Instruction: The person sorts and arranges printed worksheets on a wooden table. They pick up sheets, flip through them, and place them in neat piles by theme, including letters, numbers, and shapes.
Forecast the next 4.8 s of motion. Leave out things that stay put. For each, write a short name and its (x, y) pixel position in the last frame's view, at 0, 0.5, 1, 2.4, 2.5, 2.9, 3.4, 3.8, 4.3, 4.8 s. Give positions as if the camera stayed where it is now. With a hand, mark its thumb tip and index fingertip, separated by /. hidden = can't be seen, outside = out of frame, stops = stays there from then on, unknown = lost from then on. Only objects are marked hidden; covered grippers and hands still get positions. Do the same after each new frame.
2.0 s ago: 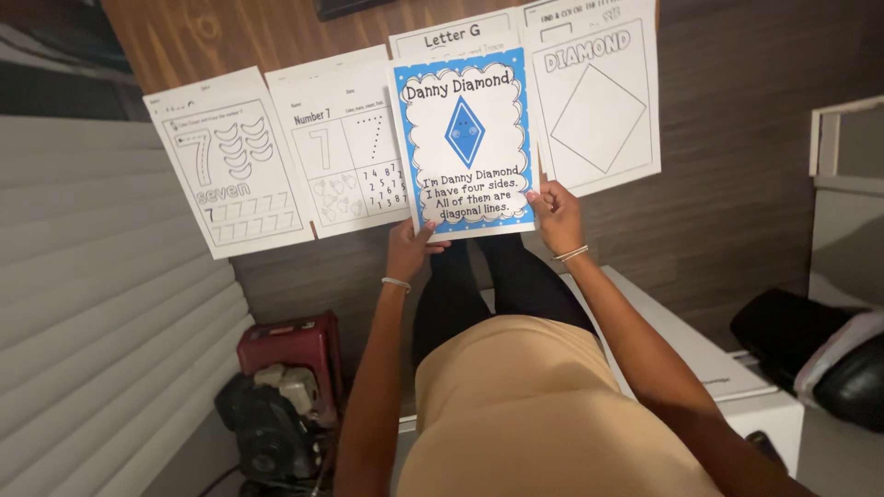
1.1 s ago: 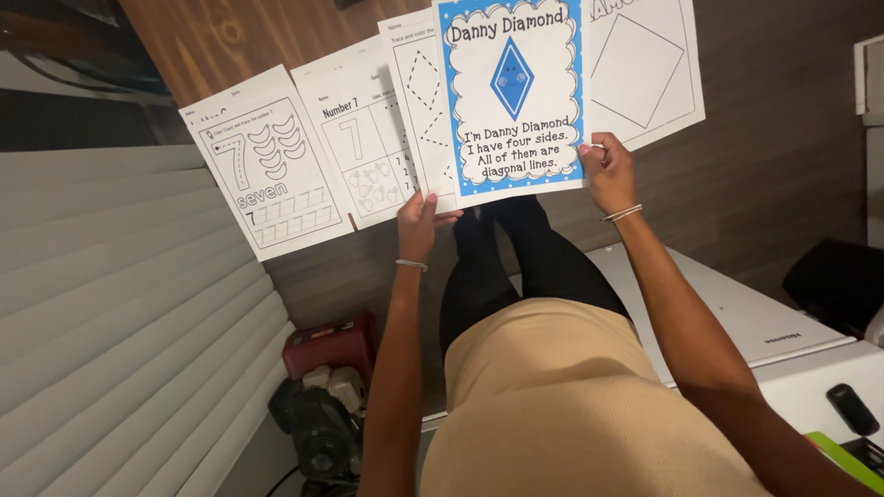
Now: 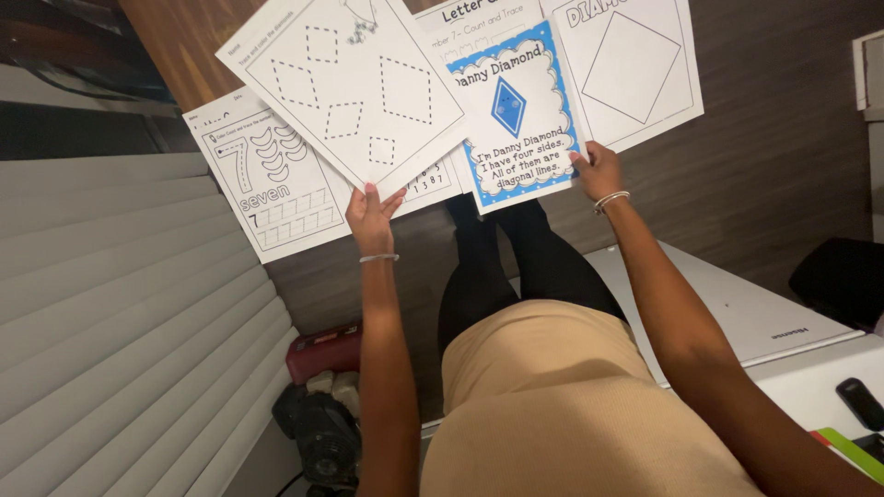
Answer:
dashed diamond tracing worksheet: (345, 86) (375, 99) (407, 107) (395, 150) (397, 147) (400, 163) stops
left hand: (367, 183)/(376, 174) (381, 193)/(391, 186) (394, 193)/(403, 186) (379, 227)/(386, 227) (381, 225)/(389, 226) (382, 231)/(388, 236) (370, 259)/(371, 258) (371, 205)/(374, 204) (391, 166)/(394, 160) (373, 225)/(378, 223)
right hand: (572, 155)/(574, 157) (562, 154)/(570, 154) (559, 157)/(569, 159) (460, 201)/(478, 210) (461, 199)/(479, 208) (490, 179)/(506, 188) (605, 48)/(610, 64) (613, 42)/(604, 49) (608, 84)/(599, 90) (504, 157)/(508, 162)

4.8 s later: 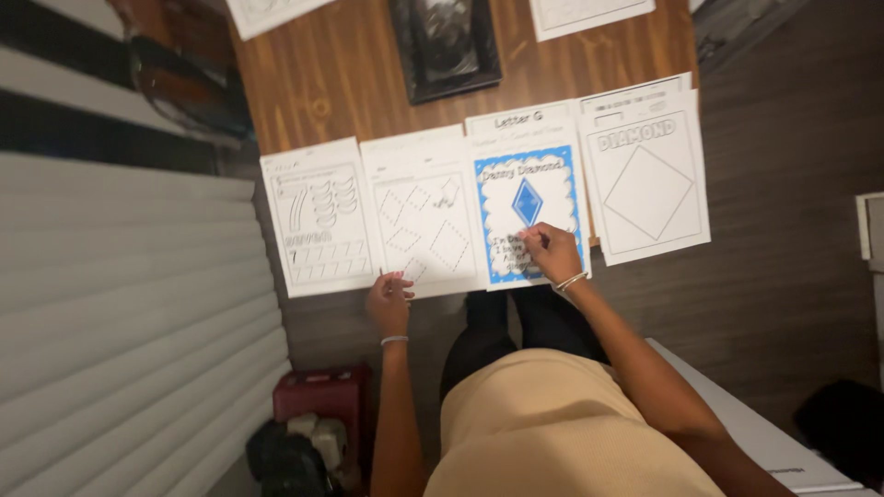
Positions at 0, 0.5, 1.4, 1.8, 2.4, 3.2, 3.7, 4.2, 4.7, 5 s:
black-and-white orange coloring sheet: (591, 14) (591, 14) outside outside (630, 1) (607, 72) (414, 195) (329, 232) (359, 229) (380, 222)
left hand: (399, 273)/(402, 273) (426, 271)/(431, 271) (475, 283)/(477, 285) (476, 271)/(477, 275) (478, 271)/(481, 273) (534, 205)/(533, 196) (427, 266)/(440, 263) (344, 293)/(359, 291) (353, 290)/(369, 283) (361, 282)/(379, 274)
right hand: (526, 234)/(528, 239) (609, 138)/(606, 139) outside unknown

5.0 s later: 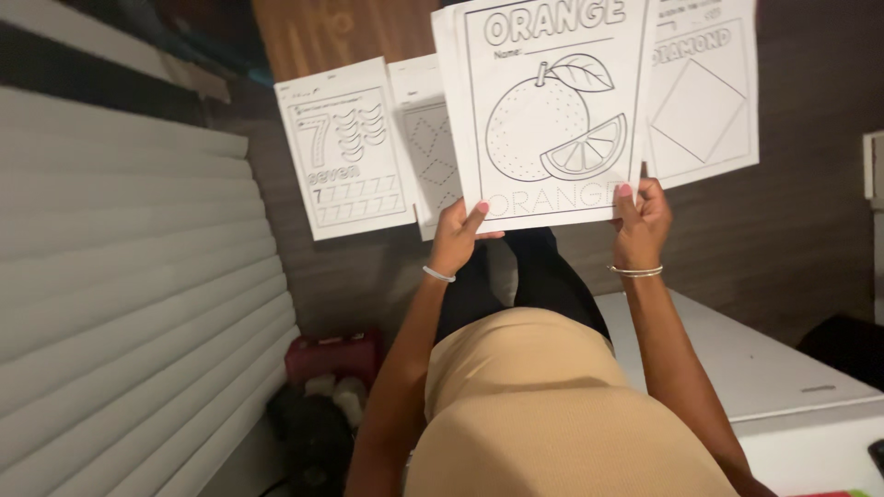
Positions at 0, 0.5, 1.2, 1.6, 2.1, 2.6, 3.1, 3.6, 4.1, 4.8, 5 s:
black-and-white orange coloring sheet: (550, 110) (660, 125) (732, 120) (723, 115) stops
colorful Let's Learn Orange worksheet: hidden (519, 100) (565, 93) (590, 93) (608, 101) (592, 114) (605, 126) (595, 163) (606, 158) (686, 145) (690, 145)
worksheet bunch topped by We Love Colors sheet: hidden (456, 47) (478, 54) (511, 51) (507, 82) (495, 102) (504, 123) (476, 114) (484, 114) (531, 125) (529, 122)
left hand: (484, 200)/(495, 194) (498, 185)/(502, 189) (538, 172)/(535, 174) (562, 171)/(558, 174) (555, 180)/(548, 182) (540, 190)/(536, 191) (497, 197)/(494, 196) (452, 194)/(447, 189) (452, 195)/(448, 192) (490, 196)/(486, 196) (488, 193)/(486, 196)
right hand: (623, 185)/(624, 190) (704, 188)/(704, 193) (763, 172)/(761, 179) (765, 171)/(759, 185) (692, 145)/(706, 119) (662, 167)/(667, 170) (666, 174)/(670, 175) (652, 200)/(656, 202) (665, 197)/(671, 197) (751, 174)/(755, 174) (757, 178)/(765, 178)

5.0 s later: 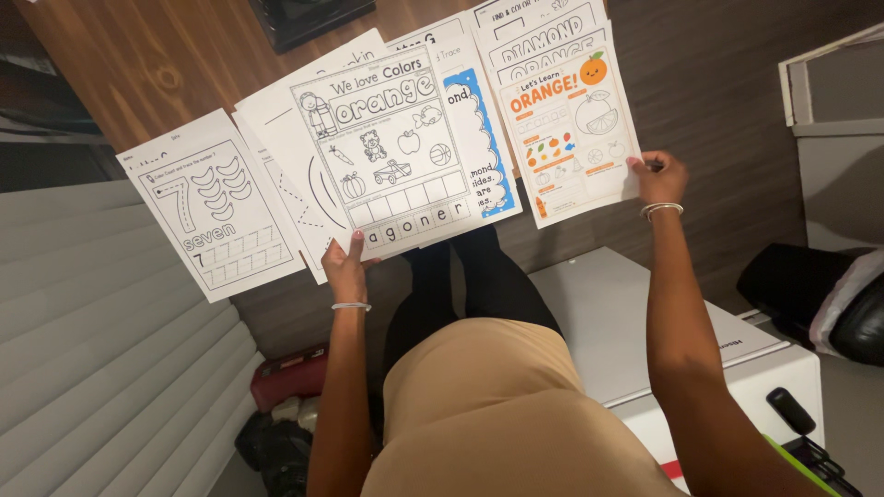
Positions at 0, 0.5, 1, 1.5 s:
colorful Let's Learn Orange worksheet: (569, 134) (587, 129) (588, 127) (607, 129)
worksheet bunch topped by We Love Colors sheet: (387, 149) (415, 161) (522, 219) (330, 177)
left hand: (357, 229)/(362, 229) (376, 231)/(379, 232) (453, 263)/(455, 256) (321, 261)/(324, 257)
right hand: (633, 160)/(640, 159) (649, 162)/(656, 158) (642, 162)/(651, 158) (661, 168)/(666, 166)

